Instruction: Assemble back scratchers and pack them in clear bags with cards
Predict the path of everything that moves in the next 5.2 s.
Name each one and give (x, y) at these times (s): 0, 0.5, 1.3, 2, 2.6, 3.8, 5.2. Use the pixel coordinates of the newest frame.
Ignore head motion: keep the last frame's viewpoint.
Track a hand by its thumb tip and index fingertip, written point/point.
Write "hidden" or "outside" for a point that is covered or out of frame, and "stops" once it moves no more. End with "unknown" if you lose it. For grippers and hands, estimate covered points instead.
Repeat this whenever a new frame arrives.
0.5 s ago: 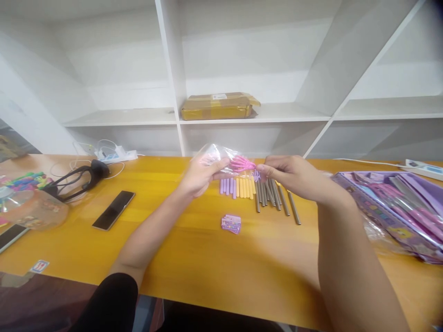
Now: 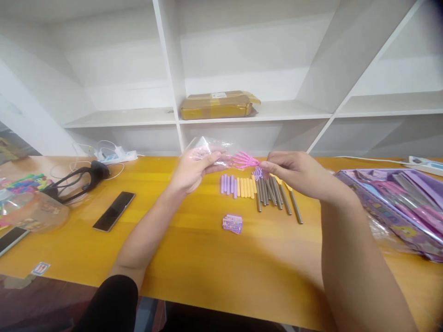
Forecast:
pink back scratcher: (260, 163) (255, 166) (254, 162) (228, 157) (206, 160) (214, 160) (217, 147)
clear plastic bag: (206, 149) (211, 153) (203, 150) (185, 148) (196, 156) (210, 155) (215, 142)
left hand: (222, 152)/(219, 151) (234, 159)/(228, 151) (225, 151)/(220, 152) (227, 154)/(224, 156) (244, 166)/(245, 168) (242, 173)/(242, 176) (248, 185)/(243, 168)
right hand: (258, 162)/(267, 180) (252, 164)/(260, 181) (257, 164)/(262, 178) (260, 163)/(260, 168) (249, 171)/(257, 172) (256, 184)/(256, 186) (241, 175)/(241, 188)

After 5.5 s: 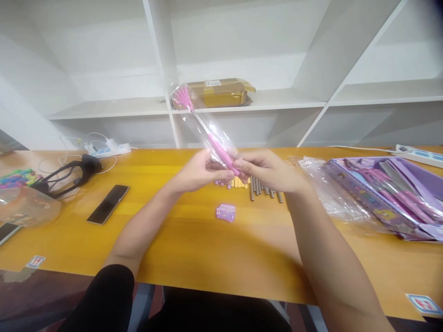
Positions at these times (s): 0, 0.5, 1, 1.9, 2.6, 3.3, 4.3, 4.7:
pink back scratcher: (208, 136) (208, 132) (210, 130) (197, 209) (221, 274) (222, 290) (218, 288) (215, 287)
clear plastic bag: (206, 129) (204, 124) (207, 122) (197, 206) (222, 274) (223, 285) (219, 286) (216, 284)
small purple printed card: (226, 211) (226, 211) (226, 211) (226, 211) (232, 199) (223, 214) (221, 212) (219, 213)
left hand: (239, 175)/(234, 166) (239, 180)/(238, 174) (233, 179)/(237, 165) (198, 194)/(198, 192) (227, 250)/(225, 245) (228, 252)/(223, 263) (218, 227)/(215, 226) (211, 214)/(207, 216)
right hand: (233, 164)/(236, 181) (238, 167)/(241, 184) (238, 166)/(236, 184) (235, 201)/(239, 204) (232, 199)/(236, 204) (222, 217)/(225, 223) (222, 214)/(223, 219) (221, 218)/(220, 220)

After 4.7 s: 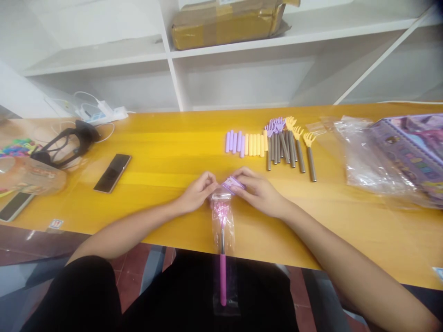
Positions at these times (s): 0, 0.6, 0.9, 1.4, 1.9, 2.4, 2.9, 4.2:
small purple printed card: (232, 184) (225, 185) (227, 183) (229, 180) (230, 179) (225, 181) (222, 189) (221, 192)
left hand: (219, 184)/(215, 186) (218, 180)/(213, 185) (219, 180)/(220, 186) (227, 193)/(232, 187) (221, 183)/(229, 185) (220, 181)/(224, 186) (218, 180)/(223, 186) (219, 177)/(225, 182)
right hand: (232, 189)/(229, 190) (232, 185)/(225, 185) (232, 182)/(229, 184) (234, 179)/(231, 179) (237, 177)/(232, 177) (233, 181)/(230, 175) (232, 188)/(222, 183) (237, 190)/(224, 187)

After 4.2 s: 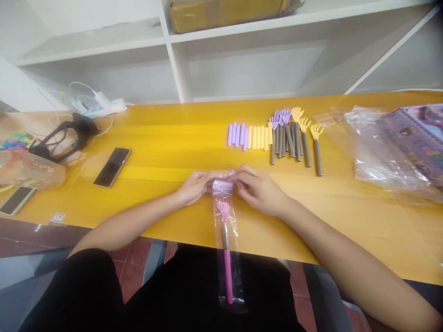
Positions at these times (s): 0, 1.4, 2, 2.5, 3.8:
pink back scratcher: (227, 249) (228, 253) (229, 254) (230, 256) (251, 272)
clear plastic bag: (228, 244) (228, 248) (229, 250) (230, 251) (250, 262)
small purple printed card: (222, 187) (223, 193) (222, 190) (224, 191) (255, 201)
left hand: (221, 172)/(226, 177) (226, 192)/(231, 185) (228, 198)/(229, 188) (228, 199)/(228, 188) (232, 203)/(241, 189)
right hand: (239, 185)/(225, 182) (231, 190)/(232, 191) (225, 193)/(227, 185) (224, 195)/(225, 185) (247, 253)/(245, 251)

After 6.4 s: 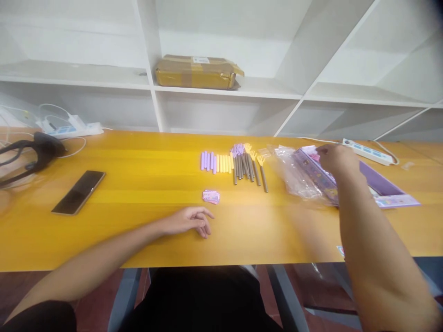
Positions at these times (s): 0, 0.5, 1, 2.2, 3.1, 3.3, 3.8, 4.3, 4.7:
purple handle grip: (202, 160) (202, 160) (202, 160) (200, 158) (199, 157) (197, 153) (208, 189) (206, 192) (206, 195)
metal shaft with purple claw: hidden hidden hidden hidden (258, 159) (268, 144) (261, 165) (257, 179) (253, 183)
left hand: (209, 222)/(212, 221) (203, 212)/(195, 226) (203, 215)/(195, 224) (199, 164)/(197, 157) (196, 160)/(196, 157) (193, 155)/(195, 152) (203, 192)/(206, 191) (205, 194)/(205, 196) (206, 197)/(206, 200)
right hand: (320, 151)/(313, 151) (268, 162)/(266, 169) (245, 170)/(249, 172) (248, 169)/(249, 175) (262, 163)/(262, 168) (275, 154)/(267, 165) (237, 174)/(231, 181) (236, 178)/(238, 184) (231, 186)/(234, 190)

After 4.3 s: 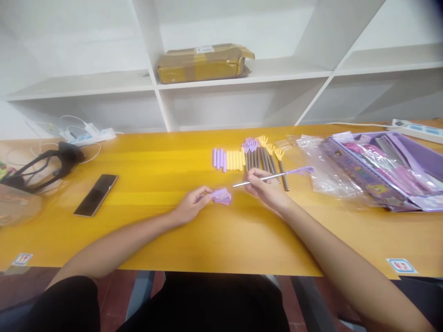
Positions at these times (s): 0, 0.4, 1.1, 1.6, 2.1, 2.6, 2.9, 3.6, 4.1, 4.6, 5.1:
purple handle grip: (213, 194) (213, 196) (210, 198) (210, 194) (210, 194) (197, 189) (197, 187) (196, 185) (194, 186) (197, 186) (198, 184)
metal shaft with purple claw: (273, 177) (268, 182) (266, 183) (262, 175) (252, 179) (236, 183) stops
left hand: (213, 195)/(214, 197) (214, 198)/(216, 201) (215, 199)/(215, 204) (212, 194)/(214, 200) (211, 196)/(211, 199) (187, 183)/(188, 183) (187, 182)/(190, 182) (184, 179)/(187, 180) (185, 180)/(187, 179) (188, 186)/(188, 180) (189, 183)/(189, 179)
right hand: (248, 177)/(251, 184) (242, 186)/(246, 190) (236, 193)/(241, 192) (255, 179)/(246, 175) (288, 153)/(276, 167) (246, 182)/(255, 183) (249, 178)/(258, 181) (246, 179)/(255, 183) stops

